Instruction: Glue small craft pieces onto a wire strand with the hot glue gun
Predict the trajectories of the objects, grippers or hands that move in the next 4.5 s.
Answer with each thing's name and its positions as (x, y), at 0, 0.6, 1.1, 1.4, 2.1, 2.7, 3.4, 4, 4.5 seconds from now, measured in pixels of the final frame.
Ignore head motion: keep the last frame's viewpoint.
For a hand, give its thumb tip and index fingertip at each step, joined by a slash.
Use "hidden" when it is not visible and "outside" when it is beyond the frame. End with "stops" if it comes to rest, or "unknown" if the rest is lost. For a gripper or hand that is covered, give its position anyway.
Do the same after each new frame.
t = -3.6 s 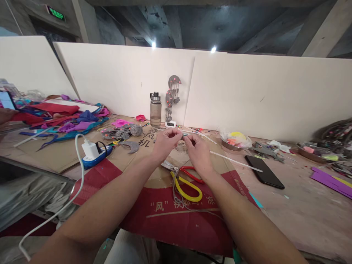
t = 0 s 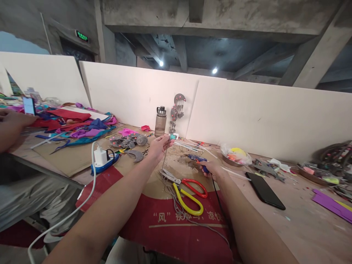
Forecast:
blue hot glue gun: (200, 161) (199, 141) (193, 144) (192, 144) (192, 145) (192, 144) (192, 144) (197, 143) (202, 159)
right hand: (199, 161)/(202, 163) (194, 148)/(199, 146) (190, 152)/(193, 146) (190, 152)/(193, 147) (189, 152)/(192, 146) (189, 152)/(192, 146) (189, 152)/(192, 146) (193, 150)/(196, 147) (202, 163)/(207, 164)

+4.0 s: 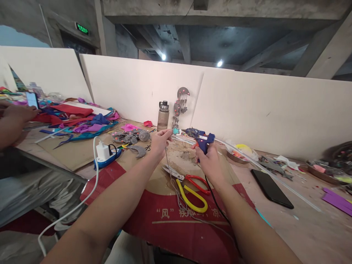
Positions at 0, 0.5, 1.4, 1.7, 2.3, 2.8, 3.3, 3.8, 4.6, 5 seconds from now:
blue hot glue gun: (201, 139) (205, 156) (215, 162) stops
small teal craft piece on a gray strand: (175, 132) (181, 133) (192, 142) (192, 143) (191, 145) (192, 146) (192, 148) (193, 150) (191, 151) (187, 146)
left hand: (174, 130)/(172, 133) (179, 132)/(178, 134) (189, 141)/(188, 143) (191, 142)/(190, 145) (191, 144)/(189, 146) (193, 144)/(191, 147) (193, 146)/(190, 147) (194, 148)/(192, 148) (194, 150)/(190, 150) (188, 145)/(185, 146)
right hand: (198, 146)/(200, 143) (206, 159)/(211, 160) (193, 145)/(193, 147) (195, 144)/(193, 148) (195, 145)/(196, 148) (196, 145)/(194, 149) (194, 146)/(193, 150) (196, 148)/(195, 152) (192, 149)/(191, 153) (190, 150)/(193, 147)

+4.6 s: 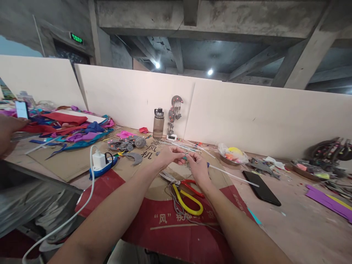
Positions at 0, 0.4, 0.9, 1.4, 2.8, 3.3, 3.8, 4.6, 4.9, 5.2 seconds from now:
blue hot glue gun: (208, 164) (208, 164) (208, 164) (208, 164) (200, 162) hidden hidden (189, 145) stops
small teal craft piece on a gray strand: (185, 156) (182, 152) (163, 139) (149, 136) (169, 140) (171, 140) stops
left hand: (188, 155)/(184, 155) (183, 150)/(180, 151) (163, 136)/(161, 138) (148, 134)/(146, 136) (169, 138)/(167, 139) (172, 139)/(169, 140) (172, 138)/(170, 140) stops
right hand: (187, 154)/(186, 158) (185, 155)/(187, 152) (185, 152)/(183, 156) (216, 140)/(213, 143) (201, 169)/(202, 170) unknown

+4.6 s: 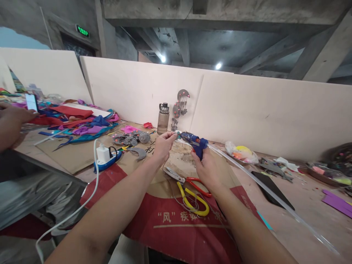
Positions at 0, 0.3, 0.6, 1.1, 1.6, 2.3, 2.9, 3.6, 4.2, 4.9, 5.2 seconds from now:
blue hot glue gun: (196, 142) (196, 143) (195, 143) (195, 143) hidden hidden hidden hidden (198, 160) stops
small teal craft piece on a gray strand: (179, 136) (178, 135) (179, 135) (179, 136) (175, 134) (188, 144) (190, 145) (191, 147) (195, 149) (193, 152) (196, 151)
left hand: (180, 133)/(177, 135) (179, 133)/(177, 135) (179, 134)/(177, 135) (179, 134)/(177, 135) (176, 132)/(173, 135) (187, 144)/(187, 143) (190, 144)/(189, 145) (192, 146)/(190, 148) (185, 143)/(185, 145) (191, 150)/(193, 148) (181, 147)/(185, 146)

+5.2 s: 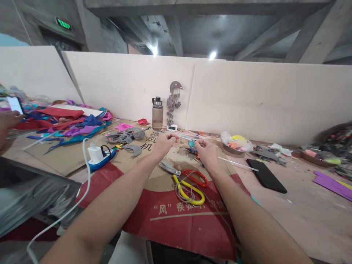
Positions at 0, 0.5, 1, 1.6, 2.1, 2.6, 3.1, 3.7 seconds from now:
left hand: (176, 140)/(179, 139) (182, 144)/(184, 145) (181, 139)/(178, 148) (187, 148)/(187, 146) (184, 150)/(186, 148) (185, 147)/(187, 147) (186, 150)/(188, 148) (182, 145)/(183, 145)
right hand: (196, 142)/(195, 146) (194, 143)/(194, 148) (194, 144)/(194, 148) (189, 147)/(190, 149) (188, 147)/(186, 148) (190, 146)/(188, 149) stops

